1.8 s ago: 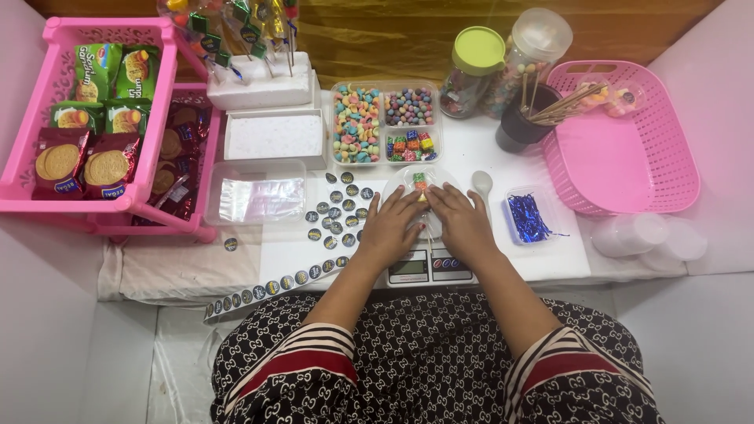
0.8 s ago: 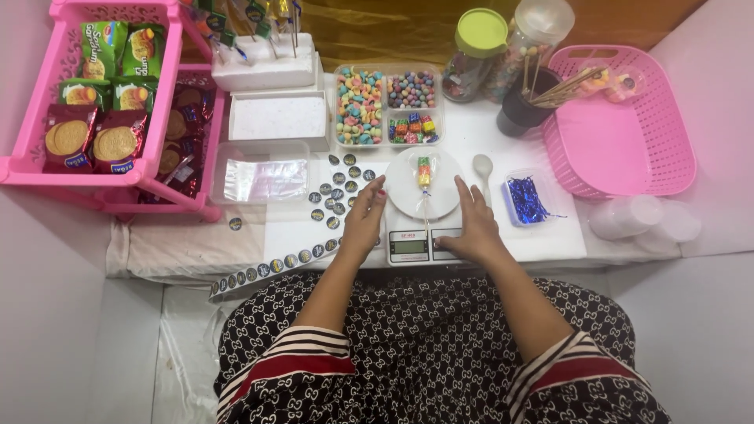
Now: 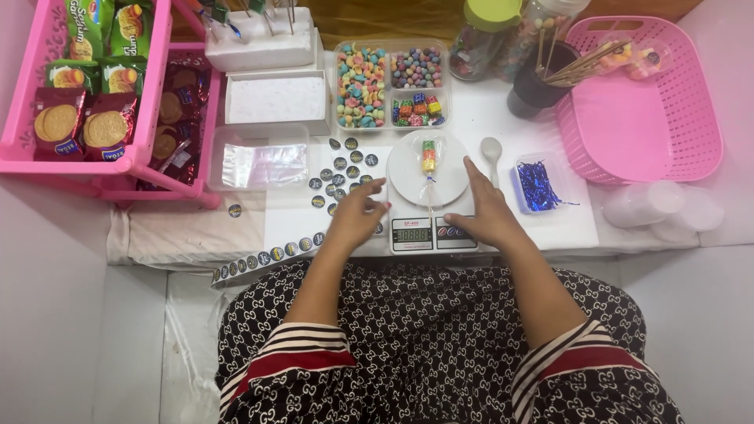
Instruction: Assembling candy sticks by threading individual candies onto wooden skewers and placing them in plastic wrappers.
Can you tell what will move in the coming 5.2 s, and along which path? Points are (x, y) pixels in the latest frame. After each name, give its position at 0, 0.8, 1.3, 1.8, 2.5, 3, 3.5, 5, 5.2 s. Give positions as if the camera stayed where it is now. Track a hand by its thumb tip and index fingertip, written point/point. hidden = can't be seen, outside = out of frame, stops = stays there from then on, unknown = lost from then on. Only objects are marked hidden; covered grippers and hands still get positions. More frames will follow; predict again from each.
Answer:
round black sticker: (366, 202) (366, 202) (368, 205) (366, 196) (401, 208) (419, 200) (428, 174) (430, 155) hidden
left hand: (388, 207)/(384, 180) (361, 209)/(362, 200) (362, 206)/(364, 200) (358, 202)/(360, 198) (396, 209)/(396, 174) (422, 212)/(413, 202) (422, 177)/(420, 178) (418, 155)/(407, 152) (424, 161)/(415, 155)
right hand: (446, 219)/(467, 159) (446, 217)/(458, 162) (448, 216)/(458, 163) (444, 217)/(456, 163) (414, 206)/(411, 195) (425, 200)/(427, 197) (434, 179)/(438, 176) (444, 152)/(451, 150) (434, 158)/(441, 153)

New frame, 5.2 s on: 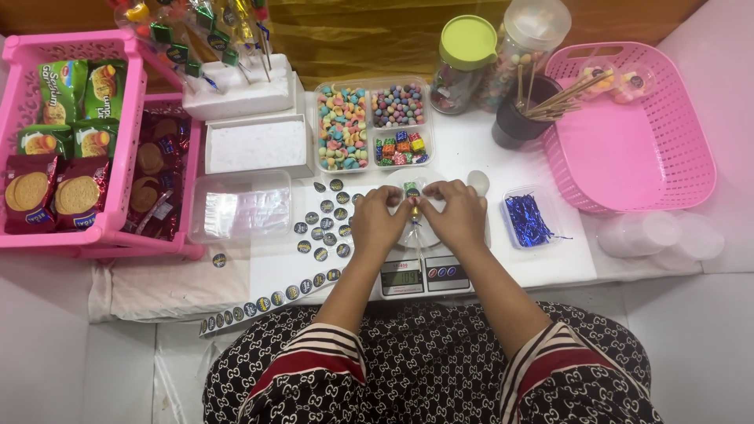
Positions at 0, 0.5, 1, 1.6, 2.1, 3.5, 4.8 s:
wrapped candy skewer: (413, 205) (421, 203) (410, 221) (418, 221) (418, 224) (421, 234) (436, 231)
left hand: (409, 202)/(399, 196) (424, 206)/(416, 184) (407, 210)/(402, 195) (418, 217)/(414, 210) (410, 213)/(404, 197) (420, 224)/(417, 221) (437, 247)/(435, 234)
right hand: (419, 198)/(426, 192) (424, 189)/(441, 162) (407, 216)/(431, 175) (413, 204)/(421, 183) (417, 215)/(428, 185) (417, 215)/(418, 214) (448, 192)/(441, 187)

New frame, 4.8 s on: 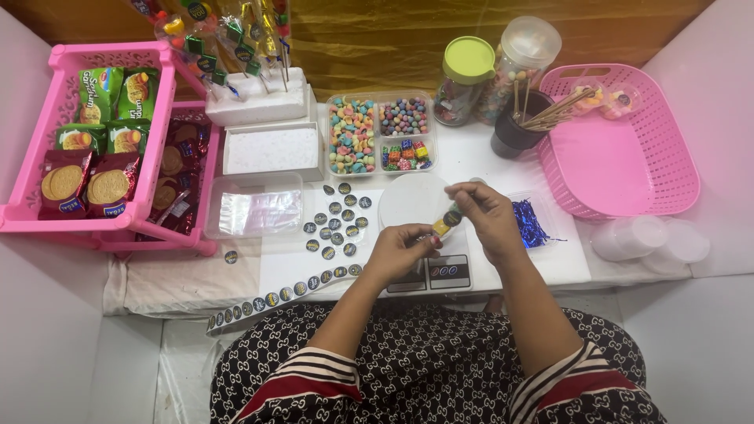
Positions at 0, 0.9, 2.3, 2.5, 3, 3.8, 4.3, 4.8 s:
wrapped candy skewer: (442, 228) (431, 211) (375, 187) (374, 187) (375, 194) (379, 198) (380, 199) (382, 188)
round black sticker: (451, 218) (434, 201) (366, 172) (364, 173) hidden hidden (368, 193) (373, 179)
left hand: (442, 244)/(441, 233) (431, 228)/(436, 224) (391, 201)/(392, 204) (389, 202)/(389, 208) (397, 206)/(396, 215) (398, 205)/(398, 213) (397, 204)/(399, 200) (409, 209)/(407, 207)
right hand: (453, 191)/(447, 187) (440, 207)/(462, 161) (409, 224)/(408, 216) (399, 233)/(409, 223) (423, 222)/(421, 228) (427, 220)/(420, 223) (412, 224)/(413, 210) (409, 231)/(408, 220)

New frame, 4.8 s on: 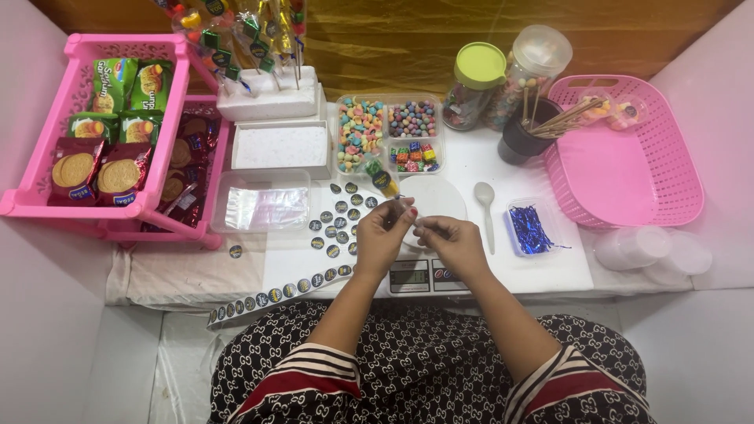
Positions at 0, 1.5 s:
wrapped candy skewer: (390, 188) (215, 105)
round black sticker: (382, 179) (211, 98)
left hand: (417, 210)/(414, 208) (229, 126)/(229, 121)
right hand: (415, 232)/(414, 222) (431, 208)/(425, 203)

